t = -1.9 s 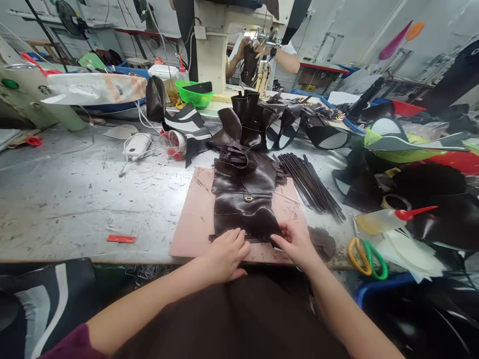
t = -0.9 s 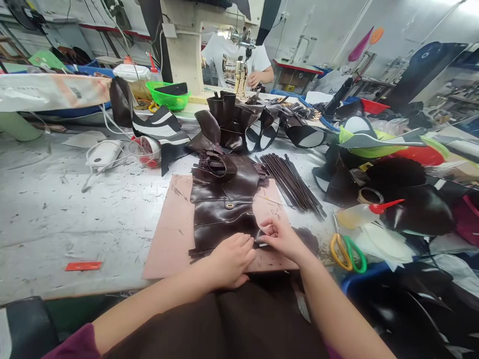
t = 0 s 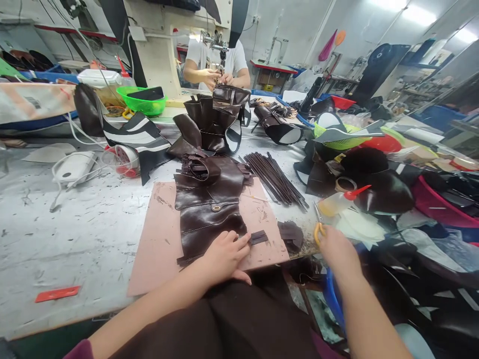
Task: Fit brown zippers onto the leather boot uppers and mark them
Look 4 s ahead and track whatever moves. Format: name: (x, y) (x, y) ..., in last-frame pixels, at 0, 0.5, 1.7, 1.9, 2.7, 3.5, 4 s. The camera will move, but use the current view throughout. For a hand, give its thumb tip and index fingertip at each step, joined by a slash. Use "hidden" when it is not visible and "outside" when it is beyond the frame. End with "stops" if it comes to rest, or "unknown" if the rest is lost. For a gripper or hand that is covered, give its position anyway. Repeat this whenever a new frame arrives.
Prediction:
scissors with yellow and green handles: (321, 231) (313, 284) (293, 282) (317, 275) (335, 233) (326, 231) (326, 231)
left hand: (252, 284)/(246, 249) (251, 277)/(246, 244) (250, 277)/(247, 244) (250, 272)/(247, 241) (247, 252)/(250, 240) (249, 244)/(249, 246) (247, 244)/(248, 247)
right hand: (318, 236)/(316, 229) (298, 278)/(297, 256) (275, 266)/(274, 276) (298, 261)/(298, 268) (304, 223)/(301, 218) (250, 243)/(249, 245) (247, 242)/(242, 233)

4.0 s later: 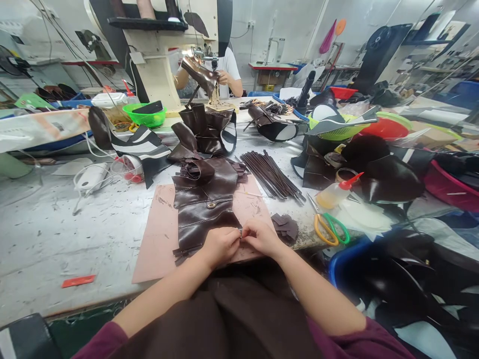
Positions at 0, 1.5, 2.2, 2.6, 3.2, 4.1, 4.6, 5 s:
brown leather boot upper: (206, 209) (198, 238) (198, 223) (204, 248) (208, 244) (210, 246) (218, 246) (214, 250)
brown zipper: (210, 245) (191, 204) (190, 208) (206, 240) (210, 237) (211, 240) (212, 259) (209, 261)
left hand: (237, 237)/(240, 240) (139, 216)/(149, 210) (168, 218)/(171, 214) (176, 238)/(181, 237) (181, 236)/(187, 237) (185, 235)/(185, 239) (190, 250)/(183, 247) (177, 266)/(184, 270)
right hand: (238, 235)/(234, 227) (208, 236)/(204, 233) (229, 227)/(217, 221) (227, 256)/(235, 254) (207, 276)/(206, 269) (201, 273)/(197, 280) (195, 270)/(205, 271) (194, 271)/(203, 269)

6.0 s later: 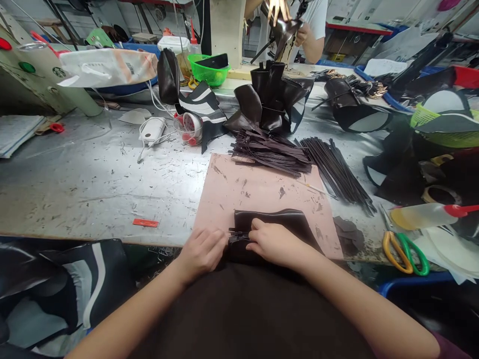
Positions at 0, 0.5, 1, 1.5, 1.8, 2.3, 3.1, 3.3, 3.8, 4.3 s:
left hand: (224, 245)/(232, 241) (226, 247)/(227, 251) (226, 240)/(234, 245) (232, 242)/(232, 246) (229, 243)/(235, 244) (243, 253)/(245, 236) (255, 258)/(252, 244) (257, 257)/(257, 243) (261, 251)/(263, 243) (269, 256)/(272, 236)
right hand: (248, 246)/(254, 246) (249, 246)/(256, 247) (248, 239)/(255, 240) (248, 239)/(258, 238) (260, 234)/(264, 239) (259, 231)/(263, 235) (272, 234)/(273, 238) (271, 235)/(273, 238) (274, 239)/(280, 237) (285, 234)/(290, 241)

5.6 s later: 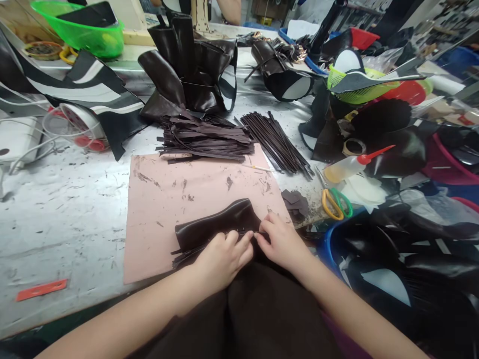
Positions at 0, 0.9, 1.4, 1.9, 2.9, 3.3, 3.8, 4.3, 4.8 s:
brown leather boot upper: (223, 231) (231, 231) (228, 242) (220, 242) stops
thin white marking pen: (258, 168) (258, 168) (263, 184) (239, 247) (229, 246) stops
left hand: (236, 261)/(250, 246) (234, 260)/(248, 245) (212, 280)/(226, 261) (205, 285)/(220, 264) stops
right hand: (260, 234)/(262, 236) (276, 211)/(276, 209) (269, 187)/(268, 187) (221, 237)/(216, 234) (218, 240)/(220, 250) (218, 241)/(221, 251) (219, 242)/(222, 254) (218, 240)/(221, 252) (218, 239)/(222, 250)

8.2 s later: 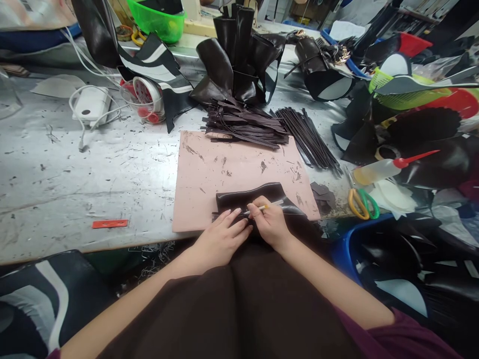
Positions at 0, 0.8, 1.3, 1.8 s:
brown leather boot upper: (252, 206) (252, 206) (252, 205) (260, 212)
thin white marking pen: (264, 206) (269, 203) (270, 204) (311, 185)
brown zipper: (249, 213) (250, 213) (250, 213) (257, 222)
left hand: (238, 239)/(252, 227) (238, 238)/(251, 228) (239, 238)/(252, 228) (221, 200)/(215, 198)
right hand: (250, 205)/(252, 214) (258, 199)/(258, 212) (260, 201)/(261, 216) (306, 191)/(300, 185)

